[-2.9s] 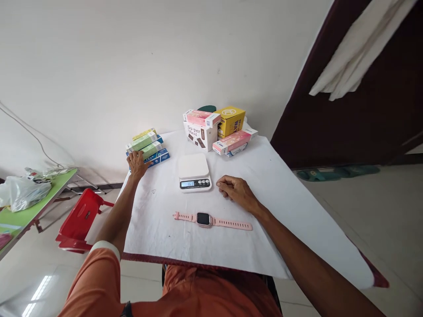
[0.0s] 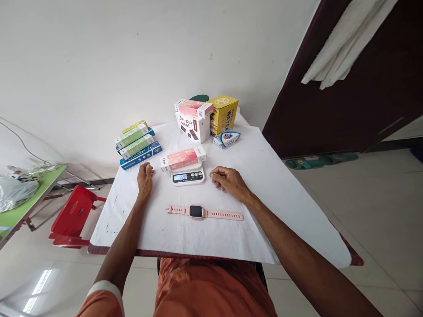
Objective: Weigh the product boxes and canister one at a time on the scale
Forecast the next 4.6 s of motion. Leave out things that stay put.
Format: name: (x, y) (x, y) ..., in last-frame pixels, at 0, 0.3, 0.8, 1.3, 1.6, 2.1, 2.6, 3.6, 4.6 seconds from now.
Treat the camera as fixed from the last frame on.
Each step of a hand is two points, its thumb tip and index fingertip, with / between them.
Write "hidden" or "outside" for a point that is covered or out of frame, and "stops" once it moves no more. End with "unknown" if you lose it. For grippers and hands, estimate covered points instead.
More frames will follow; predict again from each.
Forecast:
pink toothpaste box: (183, 158) (183, 158) (186, 157) (141, 161) (141, 162) stops
white and blue soap box: (227, 139) (227, 139) (227, 139) (227, 139) (227, 139) (227, 139) (232, 141) (183, 159) (185, 159)
left hand: (148, 164)/(150, 165) (161, 160)/(155, 152) (184, 164)/(180, 155) (143, 167)/(139, 160) (145, 166)/(138, 158) (215, 141)/(211, 134) (232, 150)/(224, 139) (179, 166)/(179, 150) (161, 163)/(159, 161)

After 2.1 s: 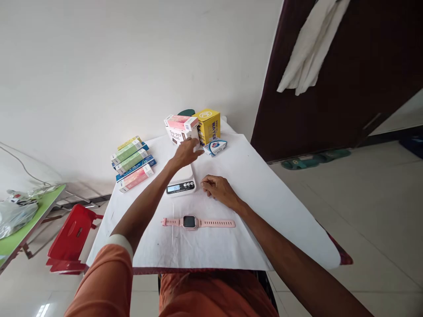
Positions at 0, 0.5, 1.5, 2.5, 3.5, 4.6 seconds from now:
white and blue soap box: (216, 147) (220, 150) (176, 170) (177, 170) (137, 171) (133, 171)
left hand: (203, 152)/(199, 146) (222, 159)/(213, 149) (172, 177)/(170, 162) (154, 176)/(153, 174) (141, 174)/(135, 166) (199, 132)/(194, 121)

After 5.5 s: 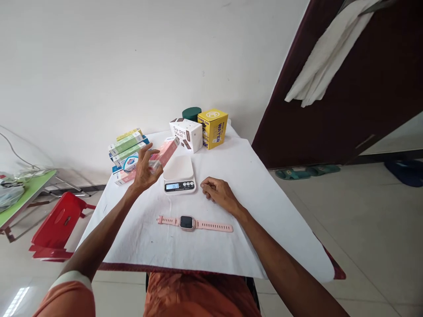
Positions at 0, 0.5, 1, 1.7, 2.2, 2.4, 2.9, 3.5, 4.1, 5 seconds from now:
pink toothpaste box: (165, 154) (177, 166) (174, 167) (174, 167) (177, 167) (177, 166) (127, 149) stops
white Super Meal box: (186, 135) (186, 135) (186, 135) (186, 135) (186, 135) (186, 135) (186, 135) (186, 135) (188, 134) (170, 128)
left hand: (160, 165)/(160, 153) (171, 179)/(173, 162) (159, 180)/(151, 163) (151, 180)/(145, 166) (178, 176)/(172, 164) (176, 172)/(171, 164) (126, 155)/(121, 147) (141, 145)/(135, 137) (204, 134)/(197, 120) (168, 126)/(154, 119)

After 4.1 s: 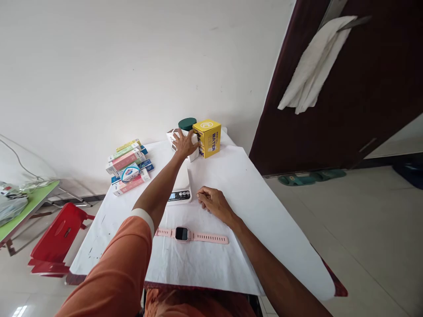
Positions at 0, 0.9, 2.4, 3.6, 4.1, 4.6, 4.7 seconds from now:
white Super Meal box: (184, 144) (166, 139) (169, 165) (168, 165) (122, 182) stops
left hand: (199, 144)/(192, 131) (164, 137)/(151, 131) (139, 179)/(141, 172) (162, 167)/(150, 153) (113, 185)/(100, 176) (119, 190)/(106, 177) (121, 186)/(102, 172)

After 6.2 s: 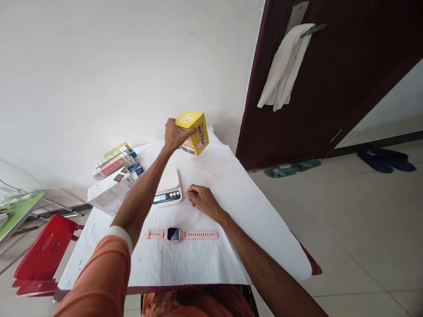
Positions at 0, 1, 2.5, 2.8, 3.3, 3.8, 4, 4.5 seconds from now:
yellow carton: (192, 133) (157, 164) (150, 142) (146, 148) (142, 147) stops
left hand: (194, 132)/(178, 123) (162, 165)/(140, 150) (151, 141)/(136, 131) (149, 146)/(137, 137) (164, 136)/(147, 123) (186, 132)/(173, 122) (185, 133)/(171, 124) (172, 131)/(158, 118)

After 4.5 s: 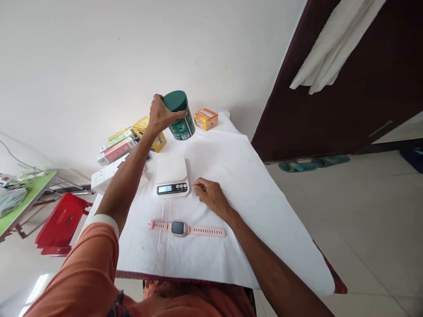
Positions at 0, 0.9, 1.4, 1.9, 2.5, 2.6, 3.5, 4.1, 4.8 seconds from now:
dark green canister: (178, 115) (162, 154) (159, 156) (159, 156) (163, 153) (164, 148) (165, 139) stops
left hand: (181, 115)/(165, 98) (169, 156)/(152, 137) (141, 179)/(127, 168) (133, 196)/(130, 191) (168, 156)/(152, 132) (169, 148)/(153, 126) (174, 137)/(157, 126) (149, 201)/(148, 189) (152, 201)/(154, 195)
right hand: (194, 187)/(195, 192) (193, 188)/(194, 193) (192, 188)/(193, 193) (191, 188)/(193, 192) (193, 188)/(194, 192) (194, 188)/(194, 193) (192, 190)/(194, 194) (201, 132)/(215, 118) (202, 130)/(214, 119)

